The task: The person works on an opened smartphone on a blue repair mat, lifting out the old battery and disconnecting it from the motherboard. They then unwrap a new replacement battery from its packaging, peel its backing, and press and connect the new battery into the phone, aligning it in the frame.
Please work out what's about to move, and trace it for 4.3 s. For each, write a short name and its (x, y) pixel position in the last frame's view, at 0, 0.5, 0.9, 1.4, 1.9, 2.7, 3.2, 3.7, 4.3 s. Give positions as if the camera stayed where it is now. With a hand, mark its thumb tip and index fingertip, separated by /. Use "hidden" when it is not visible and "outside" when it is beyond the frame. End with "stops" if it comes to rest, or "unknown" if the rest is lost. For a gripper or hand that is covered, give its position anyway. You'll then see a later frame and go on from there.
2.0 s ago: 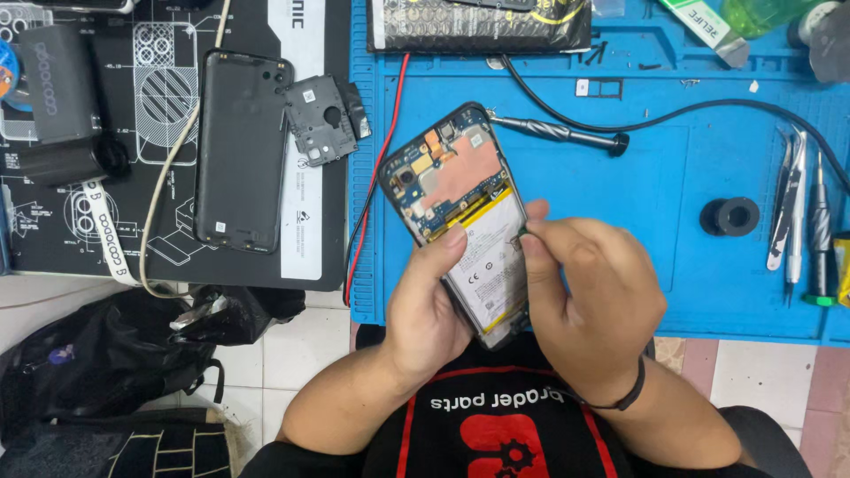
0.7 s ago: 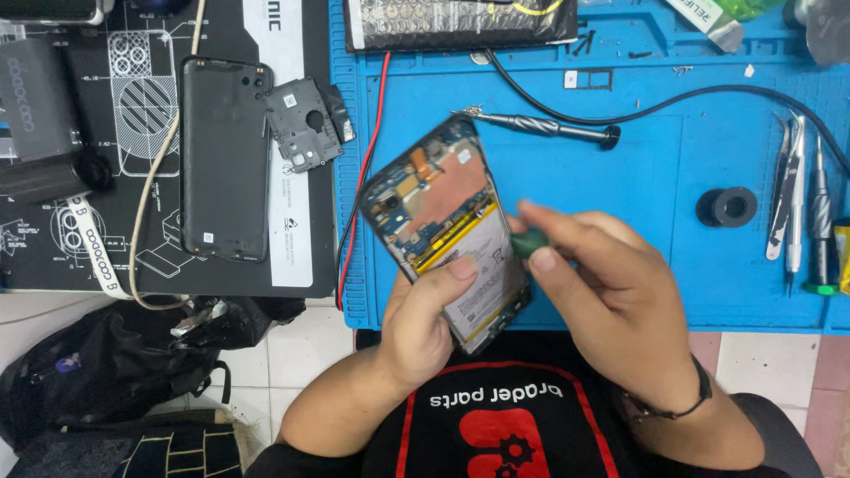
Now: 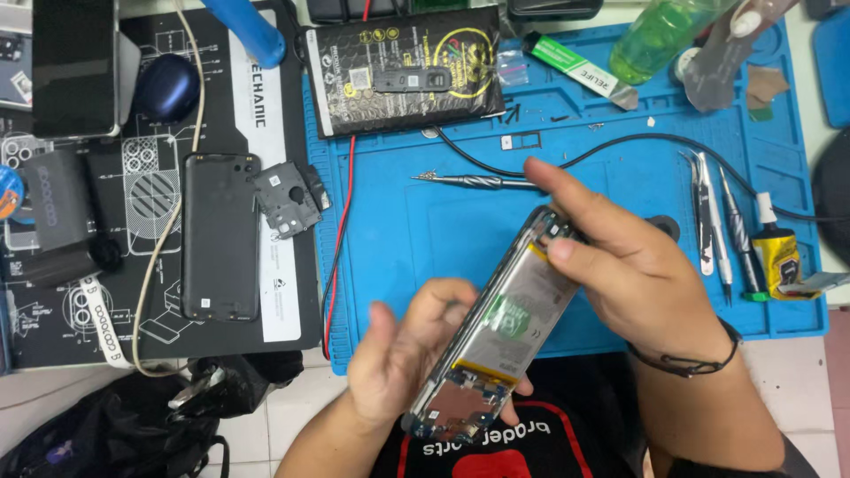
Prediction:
opened smartphone with exposed battery: (489, 328) (491, 353) (509, 391) (505, 395) (485, 347) (509, 275) (500, 271) (493, 276) (493, 276)
left hand: (373, 310)/(479, 287) (536, 450)/(459, 277) (516, 476)/(515, 326) outside/(517, 322) (480, 312)/(508, 253) (481, 347)/(438, 250) (492, 352)/(449, 256) (480, 339)/(438, 249) (388, 168)/(345, 93)
right hand: (556, 245)/(537, 171) (502, 385)/(522, 369) (517, 448)/(549, 455) (515, 437)/(547, 447) (555, 308)/(560, 231) (579, 270)/(595, 234) (524, 300)/(515, 235) (516, 288)/(498, 241) (448, 106)/(445, 75)

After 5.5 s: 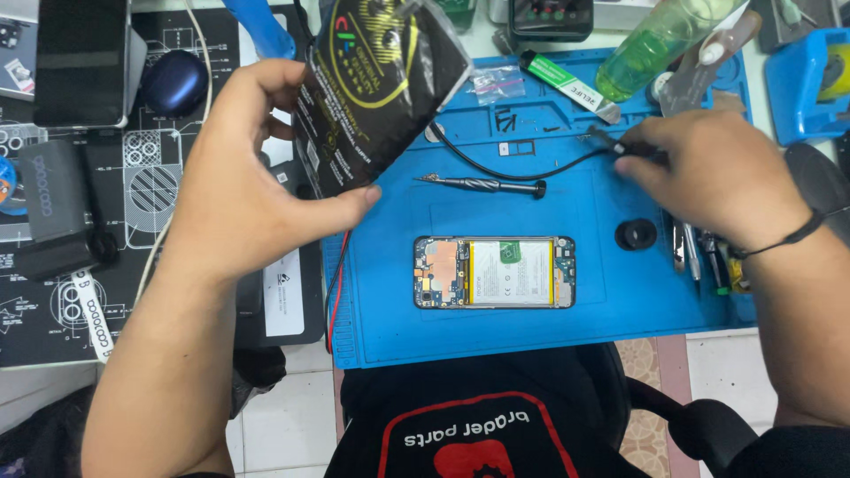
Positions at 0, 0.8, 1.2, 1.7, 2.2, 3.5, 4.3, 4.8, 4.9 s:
black and gold padded package: (376, 90) (391, 117) (272, 110) (215, 158) (358, 142) (487, 289) (519, 263) (516, 279) (506, 264)
small black speaker module: (618, 145) (668, 145) (560, 86) (411, 80) hidden (378, 90) stops
left hand: (366, 193)/(305, 68) (406, 243)/(391, 80) (352, 260)/(294, 108) (317, 285)/(245, 138) (361, 237)/(291, 102) (459, 295)/(473, 285) (504, 304)/(477, 289) (507, 327)/(431, 193) (517, 298)/(455, 199)
right hand: (629, 163)/(632, 141) (688, 171)/(681, 152) (579, 106)/(576, 74) (425, 71)/(419, 64) (450, 63)/(428, 29) (523, 270)/(532, 245) (579, 227)/(598, 203) (595, 227)/(611, 201) (586, 245)/(605, 221)

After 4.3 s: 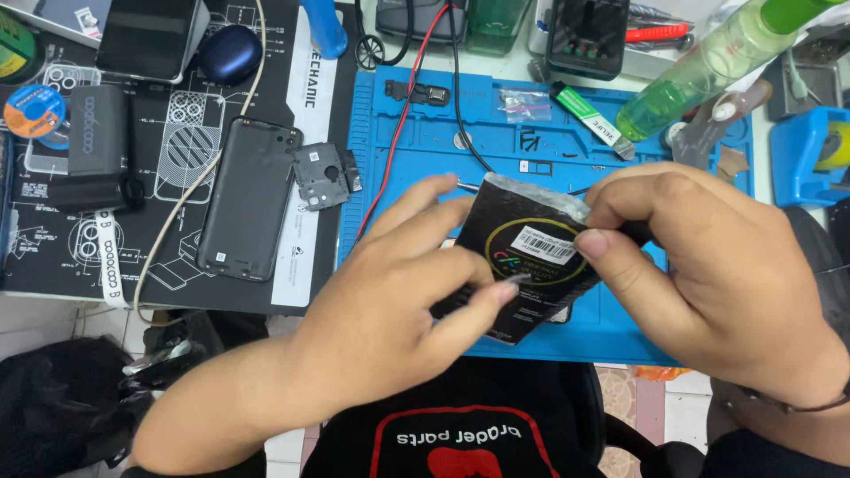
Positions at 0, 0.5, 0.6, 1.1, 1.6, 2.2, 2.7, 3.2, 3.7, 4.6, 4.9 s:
black and gold padded package: (529, 262) (523, 276) (515, 262) (522, 341) (508, 251) (397, 202) (257, 124) stops
green-backed replacement screen with flex cable: hidden hidden hidden (533, 341) (587, 269) (632, 209) (625, 226) (574, 263) (582, 280) (606, 363) (647, 413)
left hand: (508, 299)/(485, 282) (507, 322)/(457, 189) (519, 300)/(476, 200) (497, 442)/(556, 252) (486, 301)/(536, 175) (390, 268)/(425, 143) (423, 214)/(409, 125) (476, 251)/(482, 251) (495, 266)/(499, 263) (545, 314)/(553, 299) (514, 345)/(533, 256)
right hand: (587, 241)/(607, 220) (601, 243)/(619, 221) (591, 257)/(612, 236) (588, 313)/(592, 303) (546, 272)/(550, 258) (759, 223)/(746, 216) (742, 253)/(723, 245) (676, 291)/(653, 265) (665, 311)/(622, 259) (730, 392)/(573, 327) (735, 453)/(604, 359)

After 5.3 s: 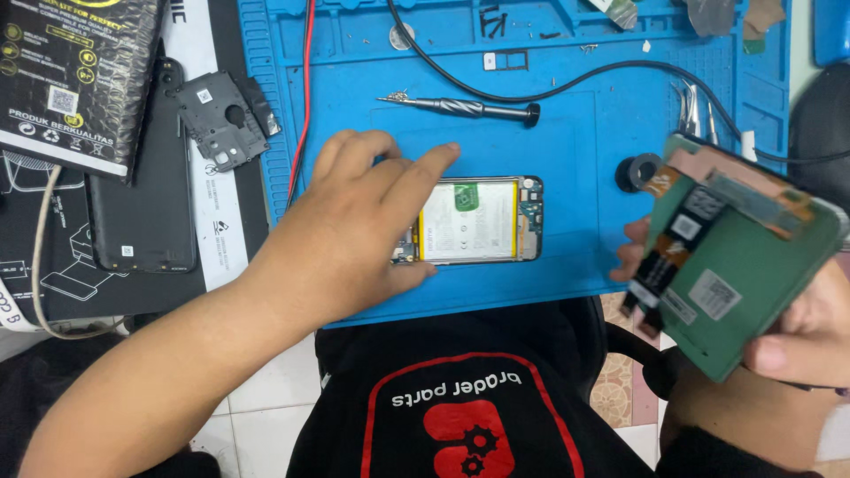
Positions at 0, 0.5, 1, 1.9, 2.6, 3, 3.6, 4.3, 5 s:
green-backed replacement screen with flex cable: (737, 255) (563, 230) (573, 234) (560, 220) (533, 215) (534, 219) (530, 215) stops
left hand: (422, 268)/(449, 152) (414, 283)/(442, 179) (389, 240)/(395, 145) (433, 291)/(352, 193) (460, 284)/(400, 220) (446, 297)/(411, 269) (467, 291)/(393, 207) (453, 281)/(405, 236) (458, 279)/(392, 208)
right hand: (745, 319)/(668, 195) (591, 337)/(596, 175) (580, 288)/(559, 185) (452, 227)/(459, 189) (434, 227)/(420, 203) (422, 247)/(391, 222) (449, 218)/(430, 194) (428, 241)/(392, 216) (453, 223)/(428, 198)

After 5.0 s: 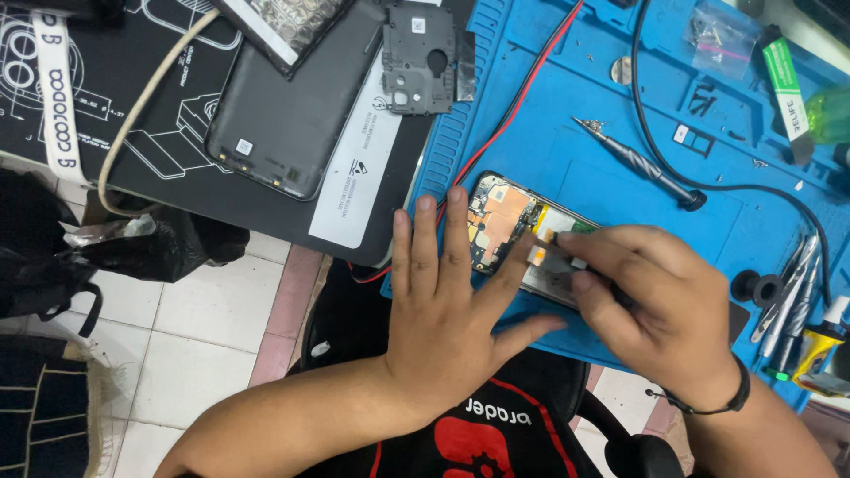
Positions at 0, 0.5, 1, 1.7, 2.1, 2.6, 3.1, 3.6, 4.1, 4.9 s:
green-backed replacement screen with flex cable: (684, 303) (684, 306) (683, 306) (681, 304) (683, 306) (677, 320) (687, 321) (681, 317) (683, 320) (678, 314)
left hand: (557, 324)/(531, 231) (546, 320)/(515, 261) (535, 317)/(514, 269) (531, 315)/(512, 271) (517, 306)/(507, 275) (513, 287)/(503, 256) (508, 215)/(509, 183) (515, 211)/(505, 195) (512, 217)/(507, 192) (506, 223)/(514, 186)
right hand: (580, 270)/(573, 238) (550, 274)/(529, 236) (550, 280)/(532, 243) (550, 279)/(529, 242) (534, 281)/(528, 237) (525, 285)/(529, 239) (516, 289)/(529, 235) (486, 301)/(518, 239) (538, 273)/(536, 261) (540, 259)/(537, 251)

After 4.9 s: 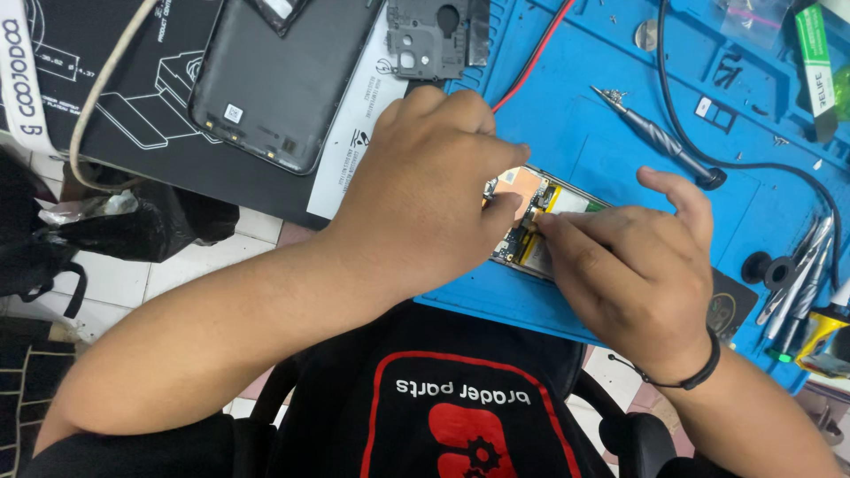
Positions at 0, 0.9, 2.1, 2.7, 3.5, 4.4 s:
left hand: (514, 200)/(523, 161) (510, 225)/(527, 155) (507, 213)/(520, 156) (516, 206)/(525, 158) (512, 215)/(530, 140) (502, 217)/(538, 122)
right hand: (547, 238)/(545, 230) (549, 249)/(545, 238) (545, 260)/(529, 247) (510, 287)/(525, 245) (467, 309)/(524, 238) (518, 278)/(551, 225)

